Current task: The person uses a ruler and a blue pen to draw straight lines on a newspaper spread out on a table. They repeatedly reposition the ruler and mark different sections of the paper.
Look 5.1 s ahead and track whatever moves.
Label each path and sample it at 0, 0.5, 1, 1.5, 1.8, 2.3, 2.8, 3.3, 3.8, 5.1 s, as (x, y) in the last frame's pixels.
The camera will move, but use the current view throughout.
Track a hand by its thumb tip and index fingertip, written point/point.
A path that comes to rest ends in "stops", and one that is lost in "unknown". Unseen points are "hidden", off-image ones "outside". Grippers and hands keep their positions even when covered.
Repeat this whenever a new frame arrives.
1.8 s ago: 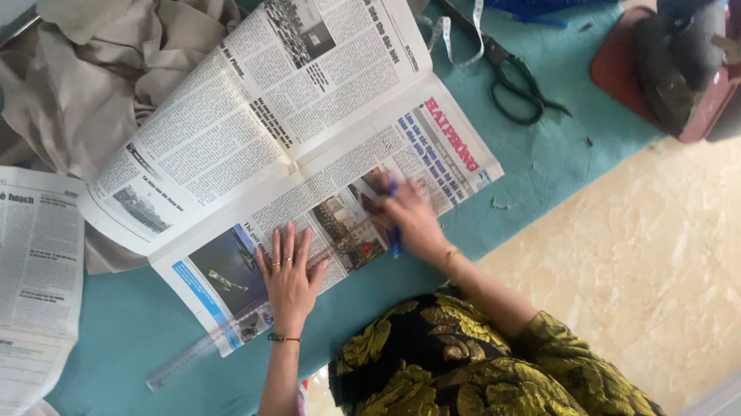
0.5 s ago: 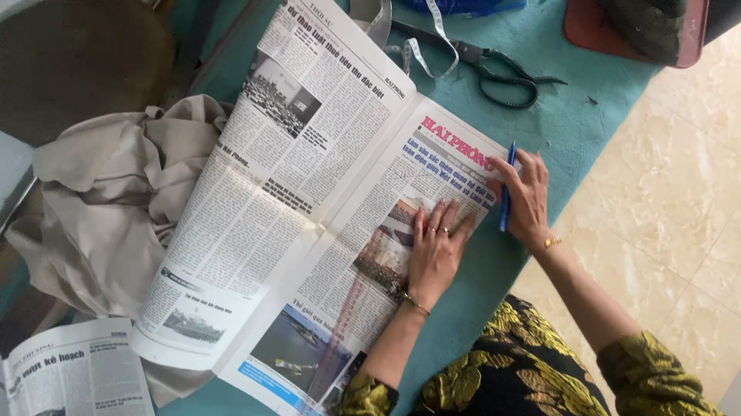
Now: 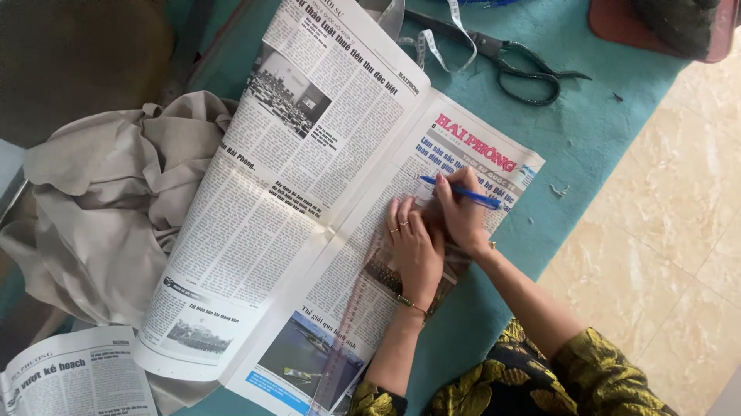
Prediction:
blue ballpoint pen: (461, 192) (449, 194) (465, 196) (450, 194) (448, 195) (496, 196) (451, 196) (503, 194) (504, 195) (496, 206)
left hand: (437, 225)/(423, 217) (431, 221)/(419, 208) (428, 219)/(421, 211) (429, 222)/(420, 213) (430, 221)/(420, 213) (427, 220)/(423, 216) (431, 221)/(422, 214) (428, 221)/(425, 216) (429, 222)/(425, 218) (489, 247)/(489, 224)
right hand: (438, 177)/(444, 182) (431, 179)/(437, 184) (448, 180)/(455, 184) (433, 178)/(439, 185) (431, 180)/(438, 186) (481, 177)/(486, 184) (432, 183)/(439, 187) (486, 174)/(489, 183) (490, 174)/(492, 183) (483, 189)/(487, 190)

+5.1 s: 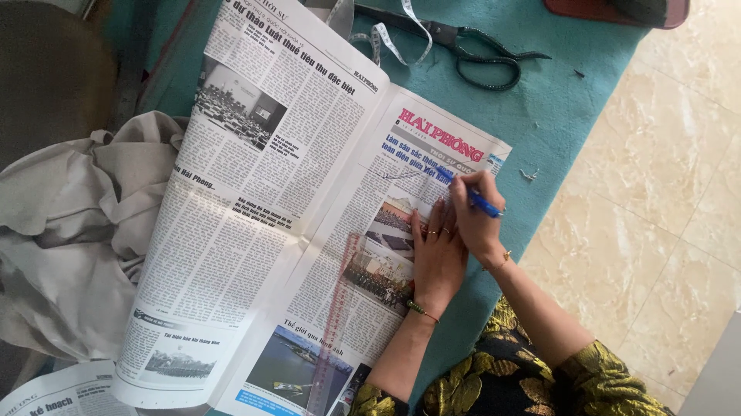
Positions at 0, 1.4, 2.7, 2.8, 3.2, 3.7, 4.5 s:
blue ballpoint pen: (472, 195) (503, 190) (518, 133) (540, 141) (549, 146) stops
left hand: (469, 238)/(468, 214) (496, 224)/(480, 188) (536, 176)/(505, 157) (532, 179)/(502, 156) (513, 190)/(484, 164) (512, 188)/(484, 161) (502, 190)/(473, 167)
right hand: (457, 179)/(462, 180) (497, 192)/(481, 176) (505, 138)/(483, 132) (523, 143)/(507, 137) (536, 150)/(521, 138) (539, 145)/(523, 134) (541, 149)/(526, 133)

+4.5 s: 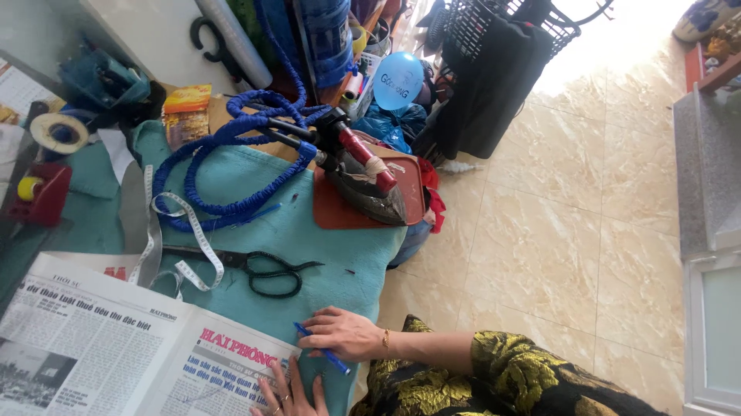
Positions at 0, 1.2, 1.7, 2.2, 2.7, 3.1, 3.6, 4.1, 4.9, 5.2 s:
blue ballpoint pen: (322, 348) (224, 345) (208, 362) (202, 364) (206, 359) (221, 337) (241, 327) (263, 317) (288, 314) (282, 315)
left hand: (319, 380)/(291, 361) (293, 386)/(253, 390) (289, 387)/(247, 395) (288, 388)/(245, 397) (289, 388)/(245, 396) (289, 388)/(247, 395) (290, 388)/(247, 394) (297, 384)/(273, 373) stops
right hand: (310, 356)/(300, 342) (218, 361)/(219, 359) (200, 381)/(205, 377) (196, 382)/(202, 380) (199, 374)/(206, 373) (216, 354)/(224, 352) (233, 341)/(243, 343) (257, 330)/(262, 333) (278, 328)/(285, 332) (272, 327)/(280, 331)

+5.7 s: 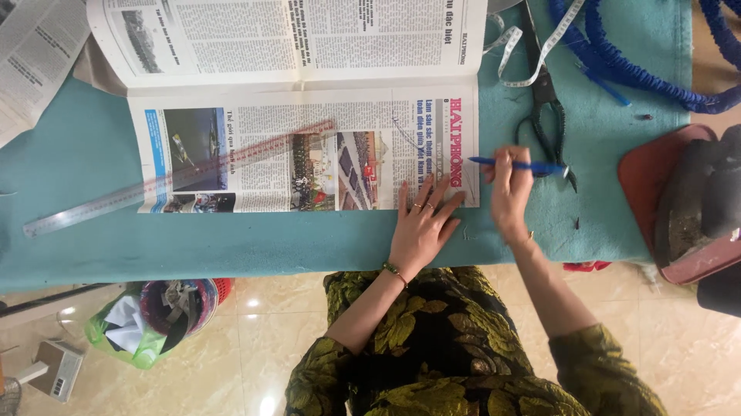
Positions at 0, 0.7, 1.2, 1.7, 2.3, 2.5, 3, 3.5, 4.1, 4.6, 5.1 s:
blue ballpoint pen: (519, 165) (429, 192) (396, 148) (404, 171) (425, 189) (426, 189) (433, 190) (446, 205) (462, 231) (435, 223) (431, 231)
left hand: (461, 216)/(465, 193) (380, 184)/(385, 143) (371, 173)/(376, 127) (377, 169)/(378, 112) (379, 170)/(379, 114) (380, 170)/(379, 115) (380, 174)/(380, 118) (379, 177)/(380, 120) (379, 176)/(379, 121) (372, 181)/(382, 135) (388, 196)/(400, 159)
right hand: (506, 154)/(494, 159) (410, 178)/(418, 179) (392, 131)/(395, 133) (405, 150)/(408, 151) (427, 169)/(426, 173) (430, 169)/(428, 173) (436, 172)/(433, 179) (454, 184)/(451, 190) (472, 214)/(468, 217) (438, 209)/(442, 198) (432, 216)/(435, 205)

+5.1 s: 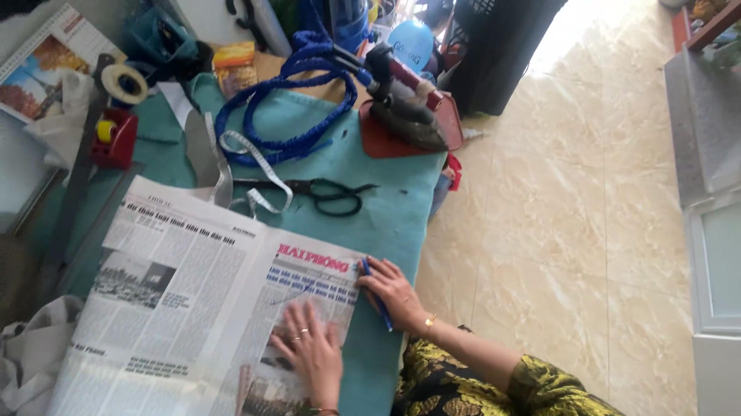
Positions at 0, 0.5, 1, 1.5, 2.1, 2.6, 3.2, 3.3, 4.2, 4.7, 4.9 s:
blue ballpoint pen: (376, 295) (384, 292) (393, 237) (354, 224) (361, 217) (371, 215) (316, 273) (302, 318) (290, 333) (300, 303) (296, 316)
long clear plastic ruler: (241, 399) (241, 399) (241, 399) (241, 399) (241, 399) (241, 399) (241, 399) (241, 399) outside outside outside
left hand: (335, 323)/(307, 302) (385, 301)/(363, 270) (393, 291)/(361, 271) (388, 282)/(365, 263) (389, 280)/(364, 261) (390, 280)/(363, 262) (345, 331)/(309, 332) (317, 383)/(286, 395) outside outside outside
right hand: (364, 289)/(356, 284) (375, 284)/(362, 279) (377, 245)/(376, 246) (342, 240)/(343, 239) (355, 234)/(357, 233) (363, 231)/(367, 234) (316, 278)/(314, 279) (305, 322)/(294, 323) (296, 328)/(275, 330) (299, 308)/(297, 300) (296, 318)/(288, 310)

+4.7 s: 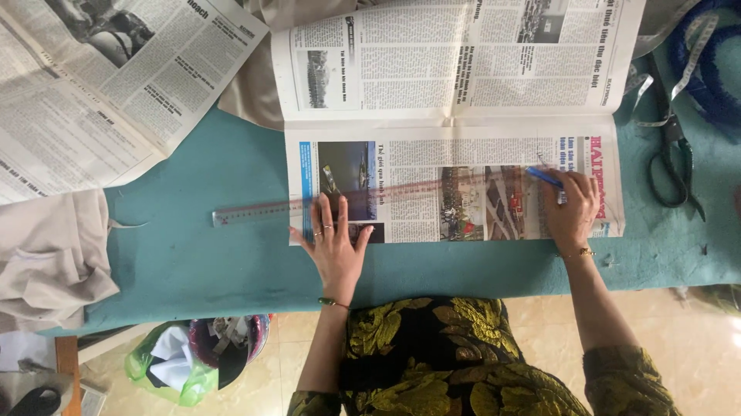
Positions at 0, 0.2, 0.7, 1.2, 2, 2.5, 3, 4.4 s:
blue ballpoint pen: (549, 180) (540, 182) (540, 180) (541, 179) (541, 179) (550, 177) (334, 176) (543, 141)
long clear plastic ruler: (377, 195) (387, 188) (393, 187) stops
left hand: (373, 228)/(344, 200) (376, 222)/(350, 193) (359, 224)/(323, 202) (359, 221)/(321, 198) (365, 226)/(341, 199) (413, 218)/(393, 184) (413, 220)/(388, 183) (501, 205)/(474, 181)
right hand: (543, 181)/(551, 176) (535, 183)/(545, 171) (546, 180)/(542, 172) (545, 180)/(542, 172) (544, 182)/(548, 169) (552, 181)/(552, 169) (322, 184)/(316, 183) (532, 147)/(527, 146)

